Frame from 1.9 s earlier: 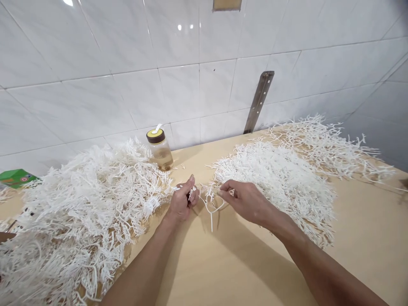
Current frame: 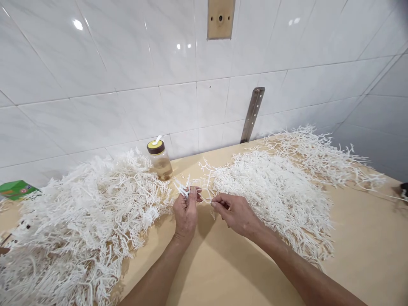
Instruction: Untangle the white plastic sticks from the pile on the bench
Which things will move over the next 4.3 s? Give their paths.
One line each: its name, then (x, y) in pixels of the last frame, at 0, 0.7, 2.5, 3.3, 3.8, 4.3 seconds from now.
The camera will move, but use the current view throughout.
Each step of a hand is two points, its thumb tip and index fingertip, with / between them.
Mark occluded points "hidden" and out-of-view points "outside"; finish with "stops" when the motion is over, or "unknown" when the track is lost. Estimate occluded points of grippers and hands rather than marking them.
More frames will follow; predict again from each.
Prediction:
heap of short white plastic sticks: (275, 193) (275, 193) (275, 193) (261, 203) (258, 201) (255, 202)
left hand: (194, 189)/(200, 191) (187, 189)/(193, 189) (211, 197)/(213, 194) (227, 189)/(219, 179) (222, 188)/(217, 179) (218, 187)/(214, 181)
right hand: (215, 203)/(214, 210) (225, 190)/(224, 193) (300, 159)/(297, 159) (270, 175)/(267, 179) (266, 170)/(263, 173) (266, 161)/(267, 164)

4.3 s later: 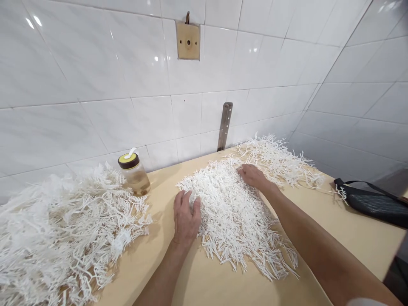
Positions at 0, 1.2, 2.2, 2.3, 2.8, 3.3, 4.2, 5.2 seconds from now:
right hand: (239, 169)/(241, 171) (223, 161)/(223, 159) (208, 160)/(210, 157) (205, 164)/(207, 159) (201, 166)/(201, 163) (242, 167)/(243, 169) (243, 173)/(245, 177) (249, 192)/(247, 182)

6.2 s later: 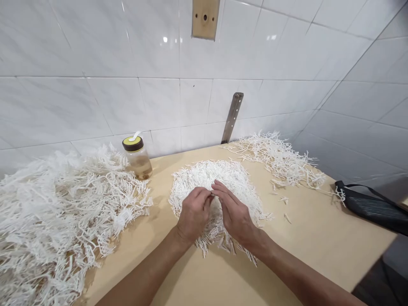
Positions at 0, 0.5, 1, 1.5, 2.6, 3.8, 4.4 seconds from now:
heap of short white plastic sticks: (215, 197) (216, 199) (216, 197) (210, 207) stops
tangled bunch of white plastic sprigs: hidden hidden hidden hidden (151, 215) (157, 191) (166, 199)
left hand: (211, 196)/(216, 196) (204, 232)/(190, 197) (174, 213)/(177, 202) (124, 216)/(131, 211) (97, 199)/(95, 205) (165, 188)/(168, 192) (169, 199)/(168, 196)
right hand: (224, 202)/(211, 190) (215, 199)/(207, 182) (202, 209)/(192, 201) (169, 215)/(160, 205) (168, 201)/(171, 207) (172, 197)/(175, 197) (175, 193)/(177, 195)

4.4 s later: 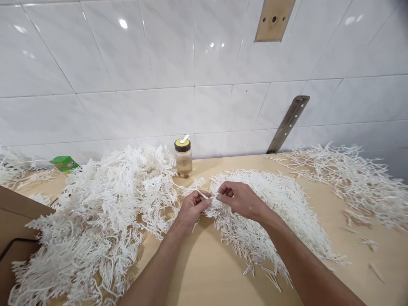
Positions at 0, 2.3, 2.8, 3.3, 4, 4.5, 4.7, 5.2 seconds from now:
tangled bunch of white plastic sprigs: (209, 201) hidden hidden hidden (223, 198) (204, 194) (206, 190) (202, 190)
left hand: (214, 201)/(211, 197) (177, 181)/(180, 182) (193, 214)/(202, 212) (206, 214)/(208, 212) (211, 192)/(214, 198) (194, 179)/(195, 189) (212, 188)/(205, 190) (201, 182)/(202, 186)

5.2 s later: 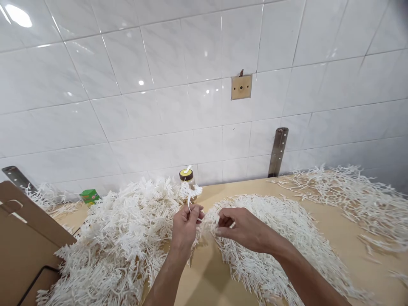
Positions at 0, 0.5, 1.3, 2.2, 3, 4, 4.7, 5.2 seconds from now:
tangled bunch of white plastic sprigs: (203, 214) (201, 215) (210, 211) (213, 211) (213, 220) (212, 230) stops
left hand: (201, 207)/(203, 211) (203, 201)/(205, 209) (215, 213)/(213, 205) (219, 211)/(217, 216) (216, 220)/(213, 231) (217, 228)/(218, 240) stops
right hand: (217, 230)/(224, 232) (219, 217)/(212, 208) (223, 211)/(226, 215) (223, 209)/(224, 220) (221, 217)/(220, 222) (225, 229)/(220, 234) (226, 229)/(225, 237) (227, 229)/(224, 237)

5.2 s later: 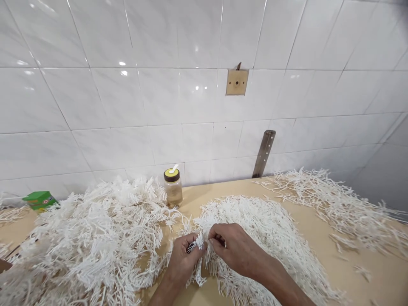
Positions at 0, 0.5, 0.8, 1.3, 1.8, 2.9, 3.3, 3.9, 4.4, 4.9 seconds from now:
right hand: (216, 240)/(213, 250) (215, 238)/(212, 244) (226, 226)/(224, 226) (212, 239)/(210, 243) (215, 239)/(212, 244) (215, 236)/(214, 241) (215, 241)/(213, 248) (228, 225)/(228, 228) (213, 240)/(215, 251) (217, 246)/(216, 252)

